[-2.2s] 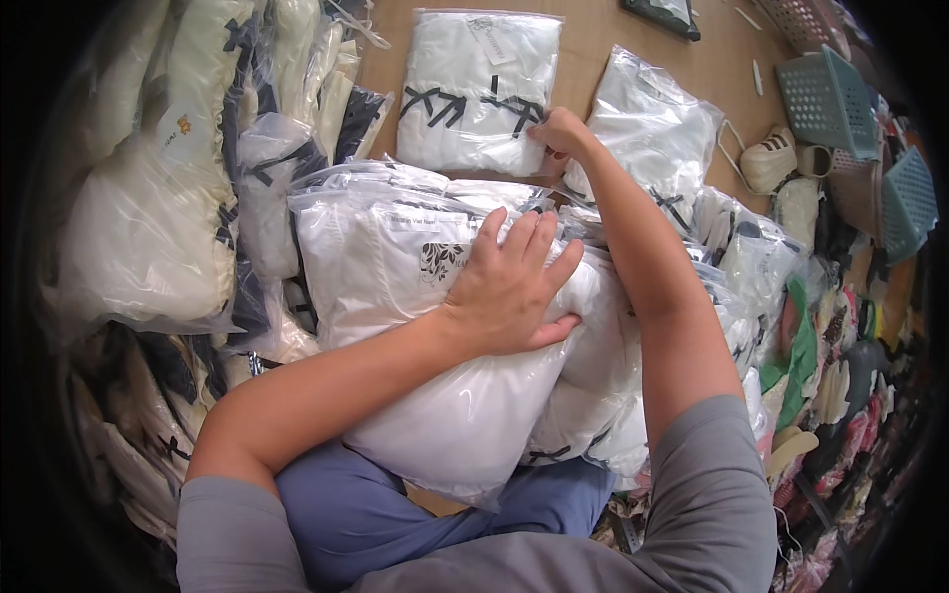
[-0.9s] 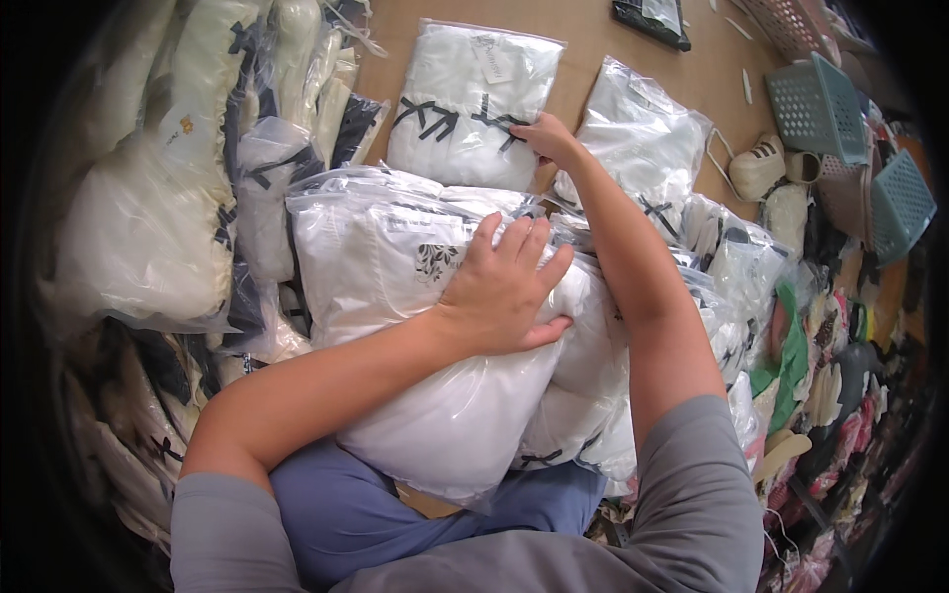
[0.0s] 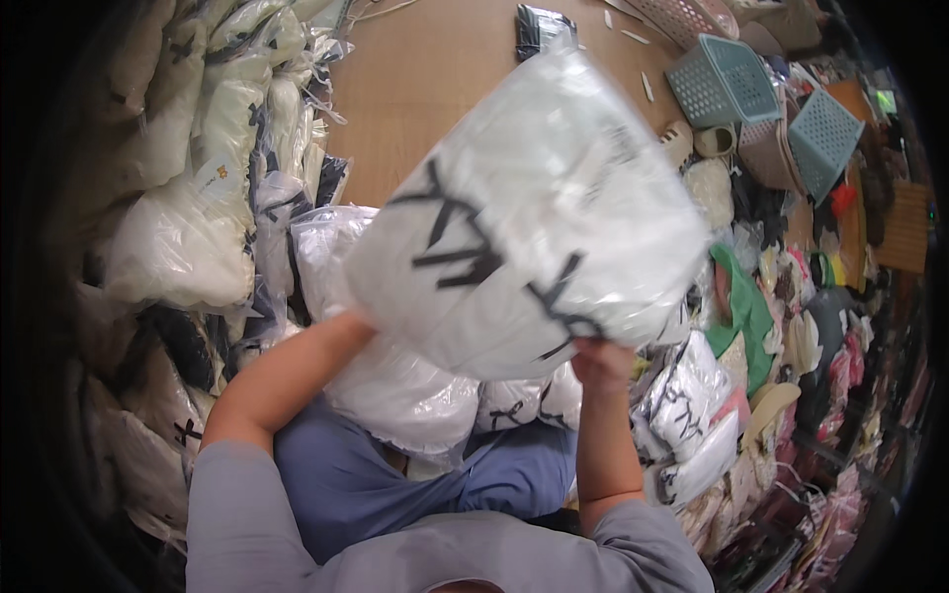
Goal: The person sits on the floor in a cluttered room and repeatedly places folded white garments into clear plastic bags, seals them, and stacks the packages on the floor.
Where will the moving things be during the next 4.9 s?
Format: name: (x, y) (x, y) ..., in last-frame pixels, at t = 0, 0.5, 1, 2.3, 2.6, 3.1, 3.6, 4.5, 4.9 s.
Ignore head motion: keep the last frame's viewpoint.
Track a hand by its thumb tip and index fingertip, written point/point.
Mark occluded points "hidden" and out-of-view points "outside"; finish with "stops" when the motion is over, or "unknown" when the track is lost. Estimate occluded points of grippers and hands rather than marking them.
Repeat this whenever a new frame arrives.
bagged white garment with several black bows: (531, 219) (534, 290) (494, 316) (438, 159) (414, 141) stops
bagged white garment with two black crosses: (551, 155) (551, 155) (551, 155) (551, 155) (551, 155) (539, 167) (532, 128) (458, 245) (464, 242)
left hand: (480, 288)/(498, 262) (422, 292)/(415, 228) (416, 244)/(413, 204) (433, 318)/(433, 232) (432, 318)/(430, 232) unknown
right hand: (575, 346)/(591, 284) (565, 338)/(551, 294) (554, 296)/(560, 271) (464, 160)/(475, 148) (536, 183)/(586, 182) (544, 174)/(564, 177) (546, 114)/(550, 113) (537, 299)/(549, 259) (541, 287)/(546, 257)

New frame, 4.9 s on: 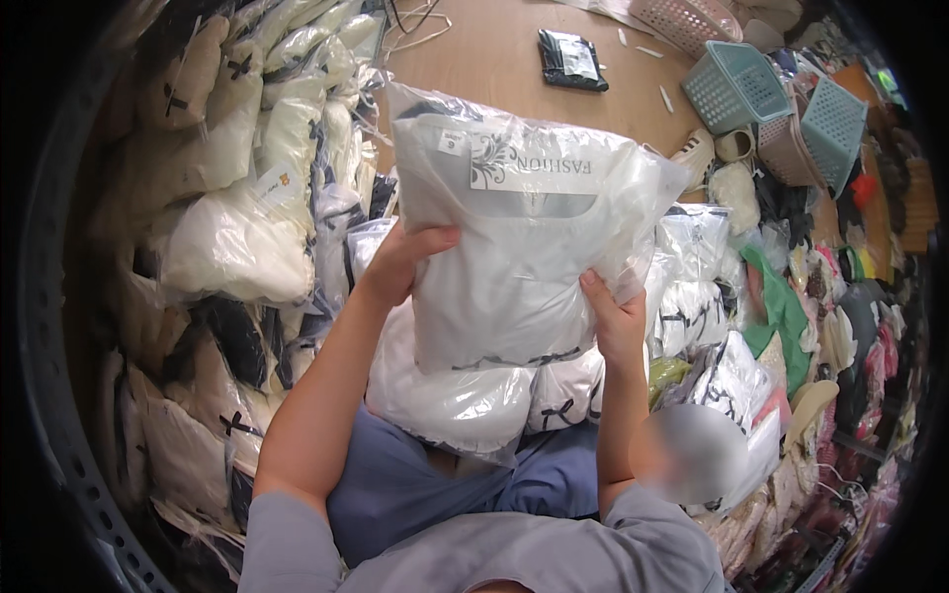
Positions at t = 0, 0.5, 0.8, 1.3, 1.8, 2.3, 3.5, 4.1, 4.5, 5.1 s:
bagged white garment with two black crosses: (519, 230) (606, 176) (572, 172) stops
left hand: (452, 228)/(460, 207) (498, 289)/(486, 248) (493, 290)/(490, 249) (471, 328)/(483, 257) (494, 310)/(491, 259) outside unknown
right hand: (588, 273)/(590, 247) (639, 156)/(639, 148) (600, 169)/(621, 162) (474, 281)/(490, 245) (587, 560)/(597, 540) outside unknown

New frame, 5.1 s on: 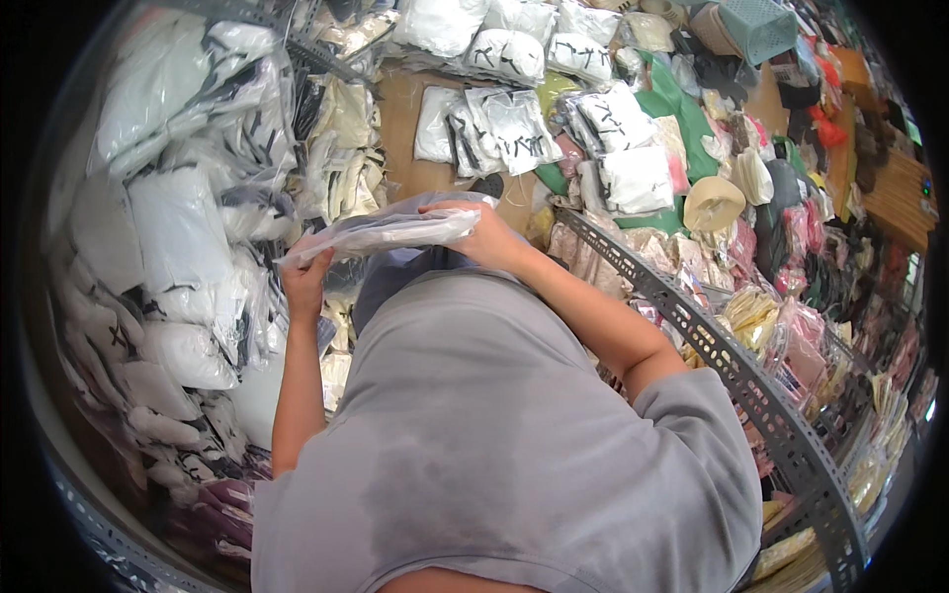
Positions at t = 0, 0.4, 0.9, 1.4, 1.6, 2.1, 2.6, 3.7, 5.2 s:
bagged white garment with black trim: (385, 233) (422, 180) (518, 154) (519, 179) (527, 158) (565, 180) (567, 177) (570, 170) (537, 45)
left hand: (329, 247)/(327, 238) (338, 184)/(341, 179) (490, 76)/(502, 83) (470, 113)/(467, 105) (460, 103)/(455, 96) (547, 172)/(571, 159) (580, 196)/(588, 191) (582, 192)/(589, 181) (568, 70)/(575, 74)
right hand: (434, 240)/(424, 214) (474, 194)/(471, 167) (525, 193)/(535, 191) (537, 226)/(549, 211) (553, 202)/(559, 184) (564, 197)/(566, 181) (564, 200)/(567, 187) (566, 188)/(566, 173) (546, 116)/(555, 121)

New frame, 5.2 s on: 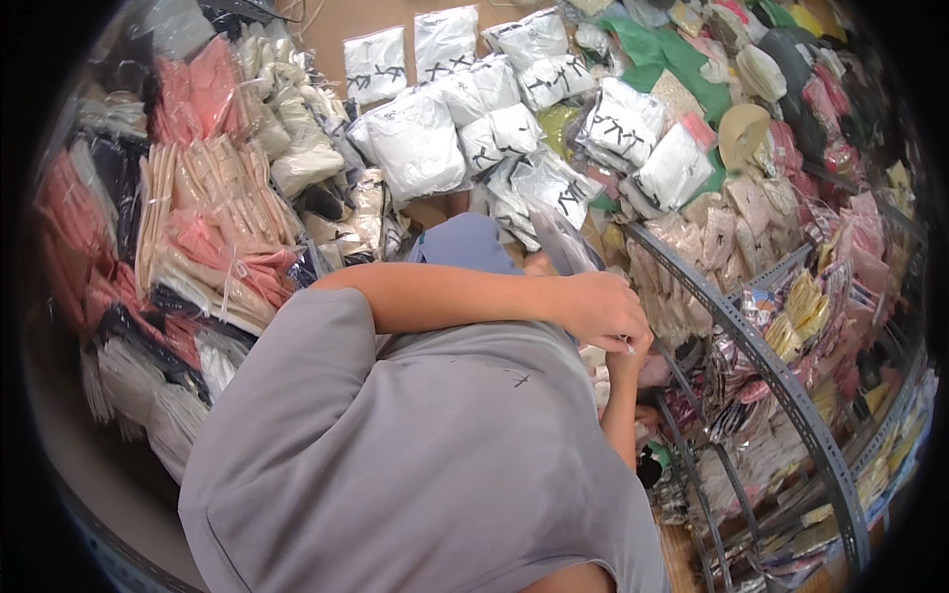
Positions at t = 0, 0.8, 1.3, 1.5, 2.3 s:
bagged white garment with black trim: (571, 255) (548, 233) (543, 260) (547, 266) (518, 237)
left hand: (625, 354)/(629, 342) (598, 334)/(608, 324) (550, 330)/(562, 322) (558, 330)/(571, 321) (580, 313)/(584, 301)
right hand: (611, 319)/(617, 310) (565, 304)/(575, 291) (528, 305)/(538, 285) (531, 312)/(544, 290) (591, 316)/(595, 310)

